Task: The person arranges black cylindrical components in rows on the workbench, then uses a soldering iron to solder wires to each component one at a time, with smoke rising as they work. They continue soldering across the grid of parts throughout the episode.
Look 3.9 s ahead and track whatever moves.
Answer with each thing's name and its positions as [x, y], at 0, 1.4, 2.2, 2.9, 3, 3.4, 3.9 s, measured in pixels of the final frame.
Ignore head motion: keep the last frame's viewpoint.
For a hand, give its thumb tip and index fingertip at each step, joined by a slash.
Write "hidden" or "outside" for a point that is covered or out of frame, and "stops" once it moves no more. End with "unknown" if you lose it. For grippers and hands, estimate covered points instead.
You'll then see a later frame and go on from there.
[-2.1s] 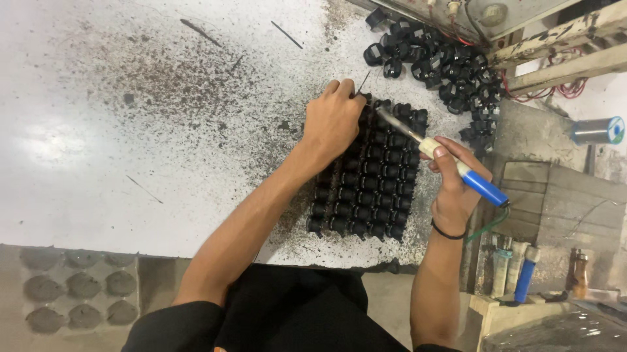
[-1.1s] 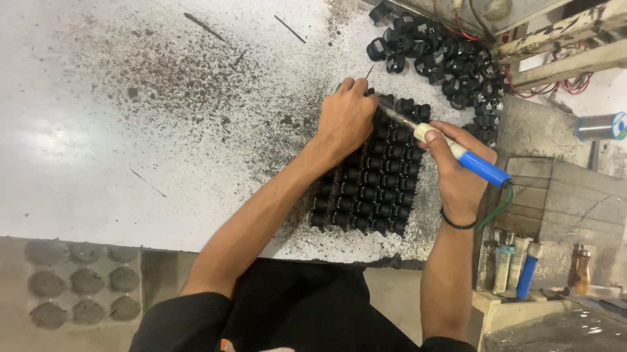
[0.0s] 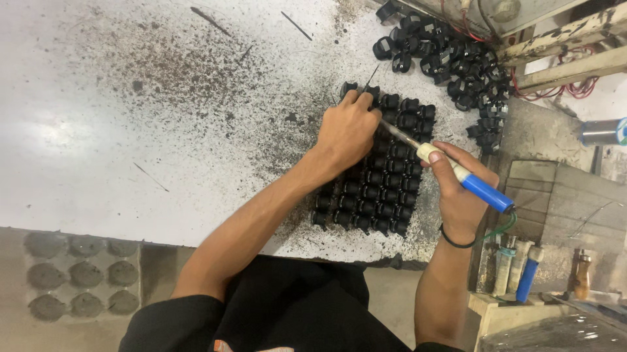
blue-handled soldering iron: [445, 163] [444, 163] [449, 164] [439, 181] [438, 180] [437, 178] [432, 203]
left hand: [362, 128]/[368, 121] [363, 127]/[368, 120] [354, 127]/[359, 120] [358, 141]/[363, 134] [360, 141]/[365, 134] [360, 138]/[367, 129] [351, 152]/[357, 145]
right hand: [433, 153]/[436, 141] [437, 155]/[438, 143] [445, 157]/[446, 145] [435, 171]/[436, 160] [432, 170]/[435, 158] [428, 167]/[433, 155] [433, 198]/[434, 183]

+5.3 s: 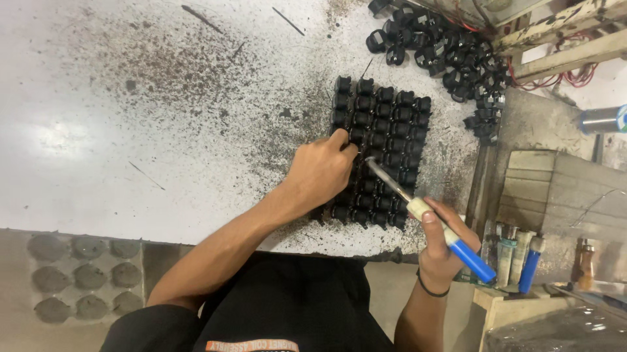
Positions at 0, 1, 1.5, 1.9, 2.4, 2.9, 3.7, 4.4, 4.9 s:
blue-handled soldering iron: [427, 216] [424, 211] [422, 210] [420, 211] [422, 233] [423, 230] [418, 232] [412, 255] [409, 252]
left hand: [342, 159]/[347, 154] [346, 165]/[351, 158] [347, 168]/[351, 160] [352, 166]/[356, 157] [340, 172]/[345, 168] [342, 180]/[348, 174] [348, 179]/[352, 170] [337, 202]/[346, 191] [343, 204]/[348, 191]
right hand: [428, 211]/[430, 197] [419, 204]/[424, 191] [419, 201]/[423, 188] [415, 202]/[420, 189] [421, 227]/[424, 212] [420, 223]/[423, 209] [413, 224]/[422, 209] [410, 250]/[416, 233] [402, 241]/[409, 228]

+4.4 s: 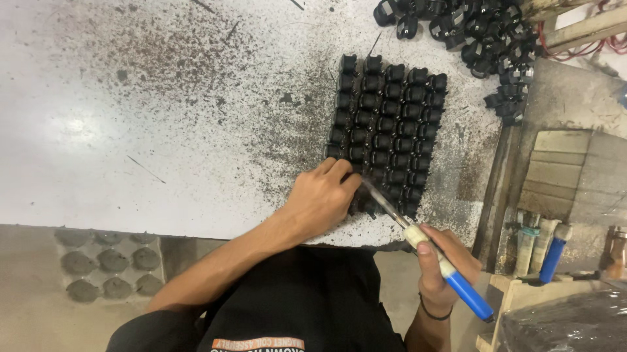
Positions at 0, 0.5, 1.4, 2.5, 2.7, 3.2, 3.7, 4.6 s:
blue-handled soldering iron: [423, 244] [420, 243] [420, 263] [417, 260] [418, 261] [420, 266] [413, 275] [439, 271]
left hand: [345, 190]/[354, 179] [351, 191]/[357, 178] [338, 205]/[347, 194] [341, 203]/[347, 195] [342, 205]/[349, 195] [334, 204]/[341, 190] [336, 215]/[344, 206] [325, 213]/[340, 199]
right hand: [421, 240]/[429, 222] [413, 231]/[421, 217] [415, 257]/[421, 240] [411, 248]/[416, 235] [410, 247]/[415, 235] [422, 262]/[425, 246] [410, 272]/[416, 256] [436, 263]/[437, 249]

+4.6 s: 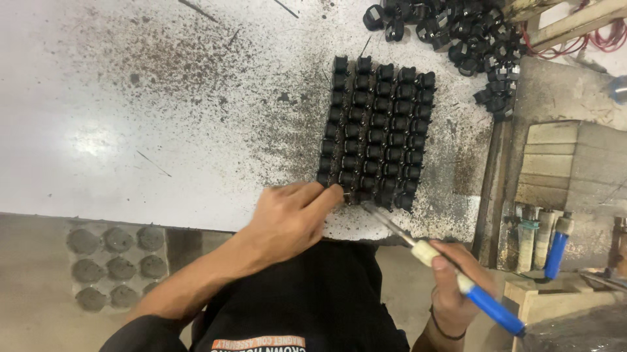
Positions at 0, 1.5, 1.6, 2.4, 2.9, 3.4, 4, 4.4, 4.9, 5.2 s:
blue-handled soldering iron: [438, 264] [554, 241] stops
cream soldering iron with teal collar: [528, 229] [492, 271] [466, 270] [405, 240] [375, 273] [370, 269] [392, 258] [382, 252] [401, 241] [394, 238]
thin solder wire: [309, 203] [361, 249] [380, 261] [336, 269] [285, 217] [280, 219] [279, 208] [290, 214] [282, 197] [297, 194]
left hand: [321, 204]/[336, 189] [365, 257]/[371, 256] [386, 268]/[392, 266] [357, 265]/[371, 268] [302, 221]/[314, 207] [309, 225]/[321, 212] [300, 209]/[319, 187] [318, 211]/[326, 198] [295, 198]/[309, 179] [313, 193]/[325, 176]
right hand: [434, 255]/[435, 242] [476, 276]/[491, 280] [452, 277]/[469, 278] [419, 271]/[410, 226] [375, 284]/[384, 263] [370, 277]/[378, 255] [392, 265]/[399, 244] [381, 257]/[389, 237] [403, 247]/[409, 226] [396, 244]/[403, 225]

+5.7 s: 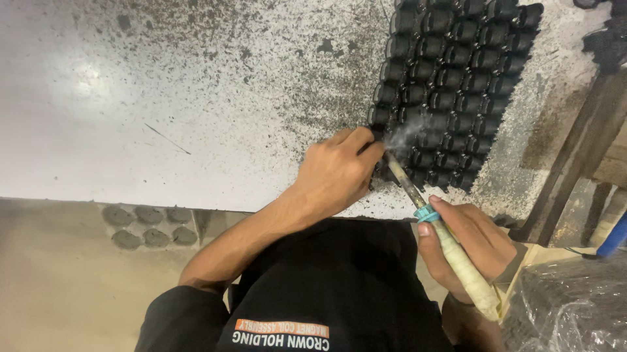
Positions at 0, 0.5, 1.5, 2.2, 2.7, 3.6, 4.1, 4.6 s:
cream soldering iron with teal collar: [429, 218] [450, 201] [461, 176] [437, 168] [471, 151] [485, 141] [481, 120] [474, 114]
thin solder wire: [338, 166] [339, 145] [349, 122] [346, 132] [330, 143] [348, 122] [352, 106] [353, 105]
left hand: [364, 168]/[377, 150] [359, 136]/[382, 116] [374, 107]/[397, 87] [375, 118]/[386, 109] [379, 86]/[400, 63] [383, 88]/[396, 71] [384, 76]/[395, 60] [391, 70]/[402, 57]
right hand: [430, 226]/[440, 202] [452, 206]/[458, 183] [464, 180]/[470, 159] [435, 173]/[449, 152] [475, 157]/[484, 136] [485, 141]/[495, 118] [482, 125]/[493, 100] [473, 118]/[486, 93]

